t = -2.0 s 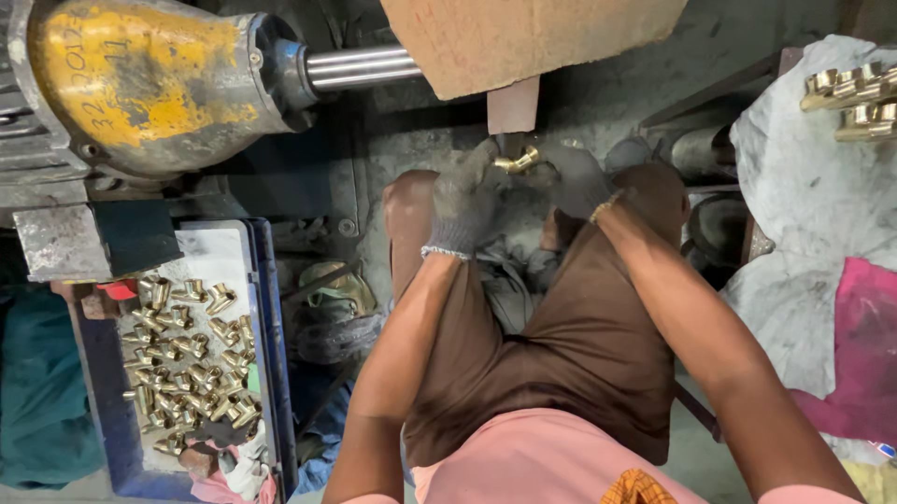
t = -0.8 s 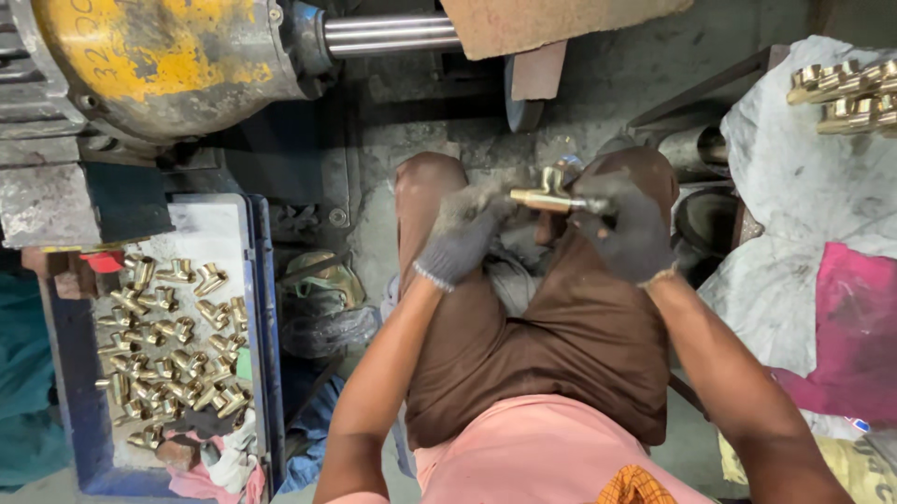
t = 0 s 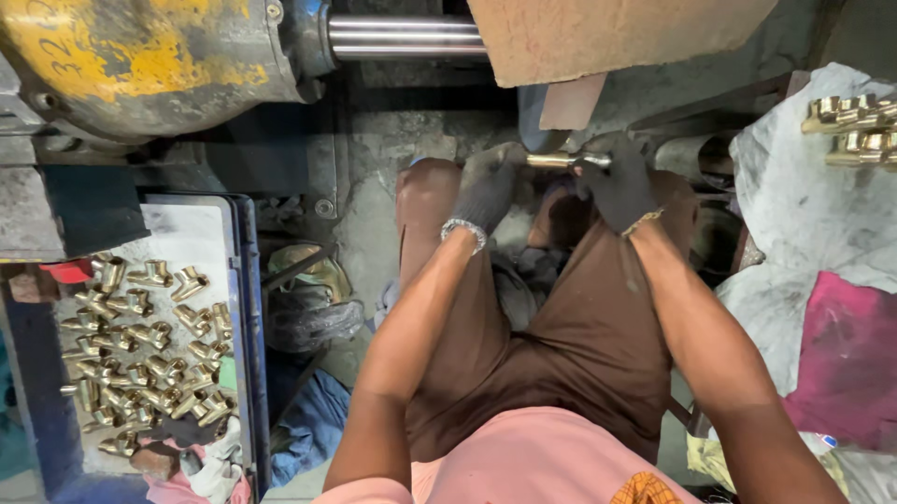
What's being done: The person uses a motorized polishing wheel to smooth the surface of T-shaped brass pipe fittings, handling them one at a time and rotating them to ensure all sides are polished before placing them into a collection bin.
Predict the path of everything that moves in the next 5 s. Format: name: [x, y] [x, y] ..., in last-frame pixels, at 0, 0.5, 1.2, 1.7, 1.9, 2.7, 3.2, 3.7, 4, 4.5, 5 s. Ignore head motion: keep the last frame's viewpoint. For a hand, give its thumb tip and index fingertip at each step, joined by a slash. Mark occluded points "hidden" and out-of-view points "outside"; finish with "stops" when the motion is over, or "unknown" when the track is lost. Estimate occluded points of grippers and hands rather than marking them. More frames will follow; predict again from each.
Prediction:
brass T-shaped pipe fitting: [548, 161] [543, 169] [524, 168] [532, 157] [528, 157] [714, 176] [851, 191] [850, 165] [858, 156] stops
short steel holding rod: [593, 161] [572, 165] [557, 164] [564, 153] [563, 152] [588, 319] [846, 208] [856, 169] [877, 159] [849, 209] [509, 228]
left hand: [520, 150]/[530, 164] [515, 151]/[519, 162] [505, 150]/[502, 146] [509, 140]/[513, 151] [498, 136]/[503, 152] [592, 305]/[597, 248] [566, 276]/[564, 217] [552, 269]/[534, 213] [555, 270]/[539, 213] [551, 261]/[551, 241] [228, 302]/[176, 289]
right hand: [577, 165]/[588, 155] [585, 146]/[585, 155] [569, 153]/[554, 158] [578, 139]/[571, 169] [571, 136]/[569, 163] [588, 308]/[586, 294] [824, 191]/[850, 192] [839, 166]/[863, 164] [858, 162]/[886, 153] [829, 183]/[860, 173] [502, 237]/[504, 220]

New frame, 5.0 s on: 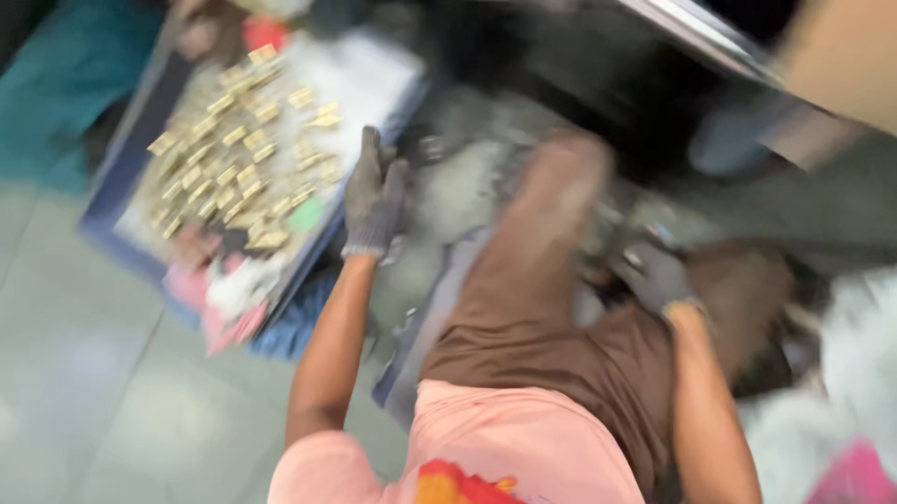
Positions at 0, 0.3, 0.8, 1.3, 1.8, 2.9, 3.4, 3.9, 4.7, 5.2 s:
brass T-shaped pipe fitting: hidden hidden hidden [586, 208] [758, 257] [713, 286] [735, 222] [727, 213] [669, 292] [686, 305]
short steel holding rod: [632, 260] [642, 263] [638, 264] [684, 292] [784, 289] [754, 316] [761, 245] [734, 256] [714, 340] [721, 328]
left hand: [400, 166]/[367, 128] [285, 143]/[246, 116] [284, 131]/[278, 126] [568, 207]/[579, 195] [736, 238]/[733, 248] [679, 264]/[682, 262] [707, 219]/[702, 226] [707, 197]/[702, 206] [667, 269]/[670, 271] [682, 276]/[689, 267]
right hand: [622, 264]/[630, 252] [623, 270]/[632, 259] [621, 268]/[640, 262] [655, 274]/[676, 250] [760, 269]/[776, 250] [739, 304]/[760, 266] [742, 229]/[747, 232] [735, 206]/[729, 219] [707, 355]/[719, 333] [711, 333]/[723, 313]

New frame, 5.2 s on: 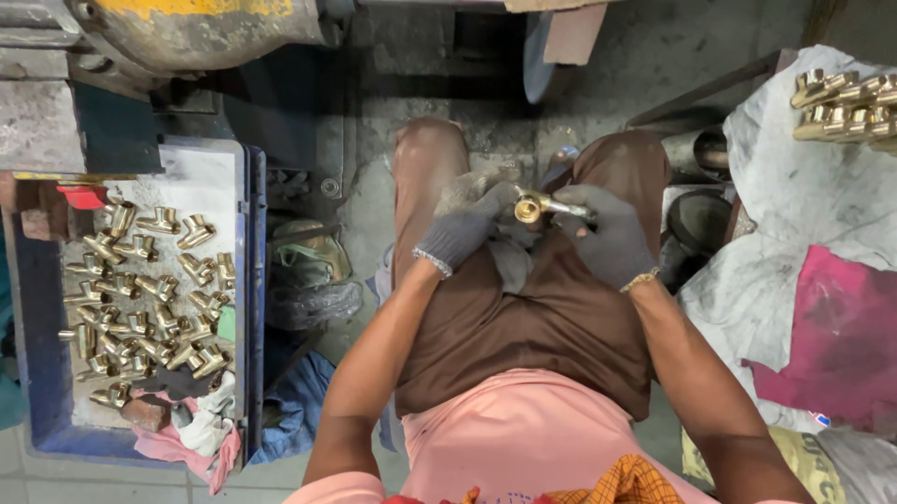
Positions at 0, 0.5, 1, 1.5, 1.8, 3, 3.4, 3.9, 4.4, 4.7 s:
brass T-shaped pipe fitting: [530, 207] [526, 112] [521, 109] [536, 117] [546, 157] [520, 103] [533, 143] [536, 112] [538, 113] [529, 115]
short steel holding rod: [568, 209] [566, 117] [555, 112] [566, 120] [561, 117] [546, 109] [590, 152] [581, 112] [579, 115] [560, 113]
left hand: [508, 186]/[515, 173] [505, 99]/[518, 106] [495, 103]/[500, 116] [512, 108]/[516, 111] [522, 162]/[525, 125] [496, 87]/[500, 101] [502, 146]/[505, 127] [511, 102]/[517, 112] [510, 103]/[516, 112] [502, 101]/[510, 120]
right hand: [563, 218]/[561, 194] [560, 122]/[568, 107] [572, 94]/[571, 101] [583, 106]/[576, 115] [569, 156]/[565, 143] [562, 91]/[560, 100] [586, 155]/[596, 135] [573, 118]/[578, 105] [573, 111]/[576, 106] [571, 100]/[571, 106]

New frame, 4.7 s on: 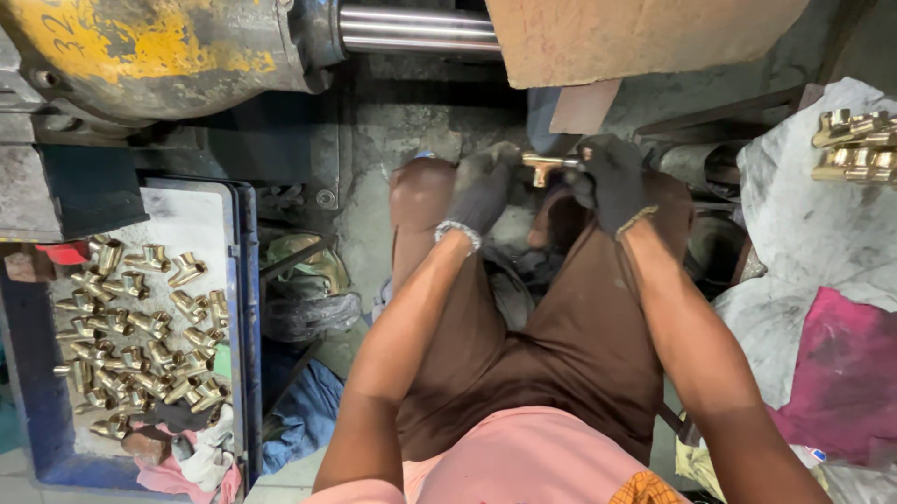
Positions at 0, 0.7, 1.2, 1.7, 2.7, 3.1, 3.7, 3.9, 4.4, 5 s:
brass T-shaped pipe fitting: [541, 165] [536, 169] [535, 166] [536, 199] [524, 144] [474, 204] [609, 224] [649, 230] [739, 243] outside
short steel holding rod: [573, 162] [568, 164] [565, 161] [587, 212] [561, 151] [601, 243] [573, 303] [573, 306] [764, 262] outside
left hand: [514, 153]/[521, 168] [509, 148]/[518, 166] [506, 144]/[513, 156] [503, 182]/[513, 180] [498, 138]/[504, 156] [448, 202]/[461, 206] [572, 289]/[552, 288] [585, 305]/[573, 307] [532, 255]/[545, 229] [338, 201]/[321, 174]
right hand: [585, 151]/[585, 156] [581, 149]/[571, 161] [582, 138]/[570, 161] [583, 214]/[588, 197] [575, 138]/[571, 154] [621, 244]/[615, 245] [564, 310]/[569, 289] [570, 310]/[576, 291] [751, 263]/[773, 252] outside

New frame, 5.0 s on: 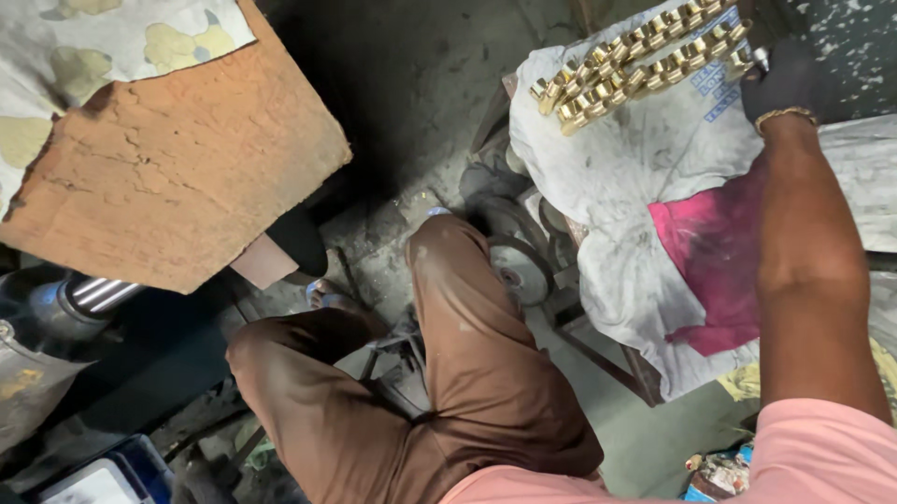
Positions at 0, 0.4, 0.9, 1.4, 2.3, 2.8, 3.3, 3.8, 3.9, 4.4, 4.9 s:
brass T-shaped pipe fitting: hidden hidden hidden hidden hidden outside [365, 365] [393, 237] [399, 229] [412, 221] [398, 257]
short steel holding rod: [761, 59] [773, 55] hidden hidden [414, 271] [420, 265] [414, 366] [420, 234] [430, 223] [453, 228] [429, 258]
left hand: [213, 421]/[200, 401] [208, 409]/[194, 401] [228, 436]/[206, 441] outside outside outside [337, 379]/[340, 353] [375, 242]/[396, 247] [382, 246]/[396, 242] [382, 223]/[396, 232] [376, 258]/[395, 265]

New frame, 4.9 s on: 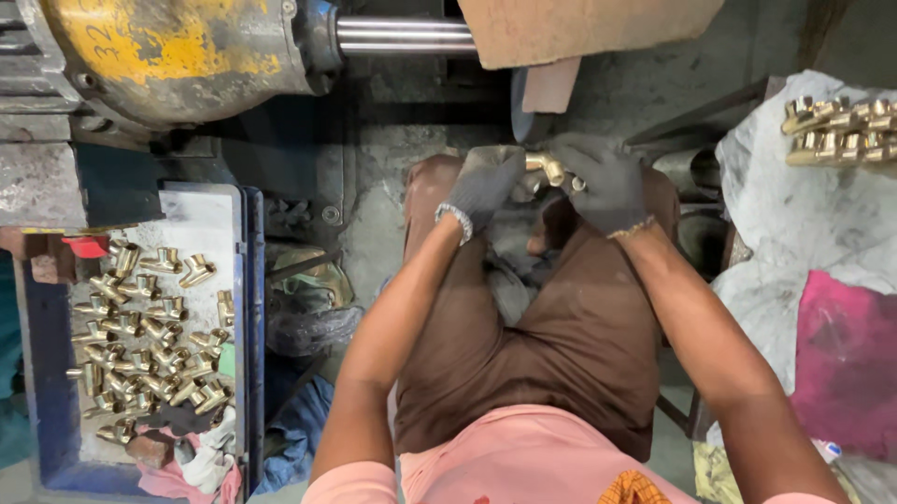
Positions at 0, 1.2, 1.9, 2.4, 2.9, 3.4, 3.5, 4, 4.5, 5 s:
brass T-shaped pipe fitting: [545, 167] [537, 262] [528, 241] [522, 224] [519, 147] [530, 149] [530, 152] [546, 203] [527, 144] [516, 150]
short steel holding rod: [577, 183] [566, 274] [567, 257] [571, 235] [552, 155] [559, 148] [559, 150] [555, 153] [552, 157] [548, 161]
left hand: [522, 155]/[530, 173] [525, 251]/[541, 240] [499, 233]/[511, 229] [494, 206]/[503, 211] [504, 137]/[517, 152] [504, 141]/[506, 150] [505, 136]/[513, 164] [524, 214]/[527, 174] [507, 143]/[505, 119] [496, 132]/[498, 153]
right hand: [568, 175]/[556, 149] [558, 248]/[543, 266] [580, 274]/[572, 259] [566, 244]/[568, 223] [555, 158]/[556, 147] [570, 132]/[566, 145] [573, 133]/[569, 146] [554, 201]/[554, 184] [543, 162]/[542, 147] [542, 157]/[547, 158]

